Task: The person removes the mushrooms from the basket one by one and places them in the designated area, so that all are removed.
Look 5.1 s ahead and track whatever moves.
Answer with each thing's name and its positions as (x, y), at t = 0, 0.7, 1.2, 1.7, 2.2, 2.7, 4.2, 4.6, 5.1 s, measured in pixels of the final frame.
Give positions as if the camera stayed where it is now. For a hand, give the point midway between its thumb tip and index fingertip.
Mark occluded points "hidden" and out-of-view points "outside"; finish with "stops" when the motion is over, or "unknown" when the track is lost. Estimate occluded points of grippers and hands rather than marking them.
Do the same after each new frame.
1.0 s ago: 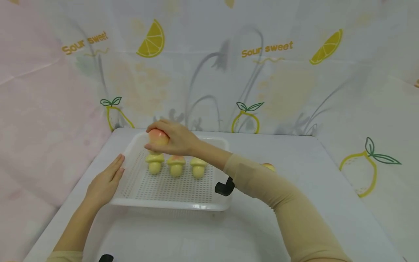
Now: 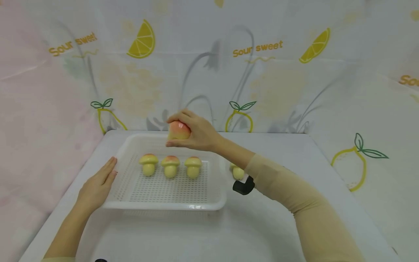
yellow toy mushroom with reddish cap: (179, 132) (200, 129) (218, 127) (227, 126) (242, 126) (254, 127) (285, 137) (292, 139) (295, 147)
right hand: (164, 135) (186, 130) (204, 128) (214, 128) (228, 127) (241, 129) (273, 137) (281, 139) (282, 148)

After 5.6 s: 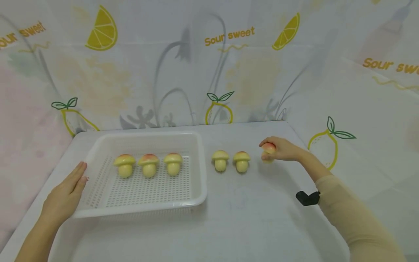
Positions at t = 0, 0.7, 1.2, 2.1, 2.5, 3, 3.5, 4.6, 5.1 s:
yellow toy mushroom with reddish cap: (268, 152) (262, 162) stops
right hand: (258, 152) (253, 162) (253, 161) (253, 159) (253, 158) (256, 143) (244, 137) (184, 125) (166, 128)

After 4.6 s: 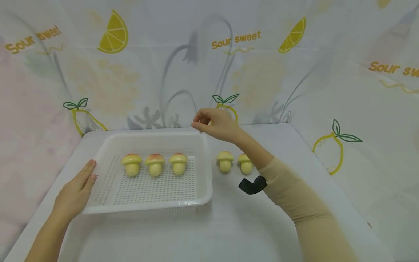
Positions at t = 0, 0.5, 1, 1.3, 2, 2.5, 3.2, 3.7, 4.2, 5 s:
yellow toy mushroom with reddish cap: (179, 164) (179, 164) (179, 164) (179, 164) (179, 166) (175, 162) (154, 138) (149, 130) (149, 121) (161, 120)
right hand: (190, 126) (173, 129) (172, 145) (168, 154) (169, 160) (164, 156) (145, 131) (136, 126) (133, 121) (145, 120)

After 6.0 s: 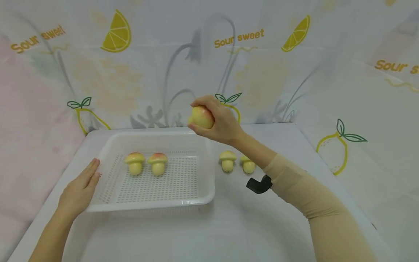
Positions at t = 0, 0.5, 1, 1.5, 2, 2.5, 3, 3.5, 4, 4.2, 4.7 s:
yellow toy mushroom with reddish cap: (202, 118) (221, 117) (236, 127) (246, 137) (243, 149) (232, 163) (228, 178) (227, 183) stops
right hand: (188, 116) (208, 116) (223, 126) (233, 137) (230, 151) (223, 165) (218, 179) stops

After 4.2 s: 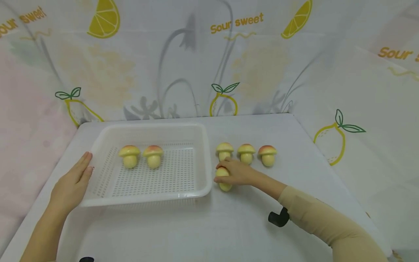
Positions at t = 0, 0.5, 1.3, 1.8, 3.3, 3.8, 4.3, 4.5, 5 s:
yellow toy mushroom with reddish cap: (224, 179) (224, 179) (224, 179) (221, 190) stops
right hand: (213, 175) (214, 175) (213, 174) (218, 163) (157, 132) (141, 125) (135, 129) (135, 133) (132, 144)

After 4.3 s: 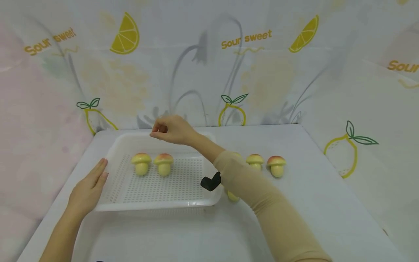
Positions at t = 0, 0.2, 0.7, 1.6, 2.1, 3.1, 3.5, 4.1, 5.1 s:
yellow toy mushroom with reddish cap: (164, 164) (164, 164) (164, 164) (163, 166) (165, 163) (151, 139) (151, 138) (152, 135) (185, 131)
right hand: (149, 135) (149, 139) (145, 151) (149, 162) (151, 160) (140, 140) (138, 139) (138, 138) (170, 133)

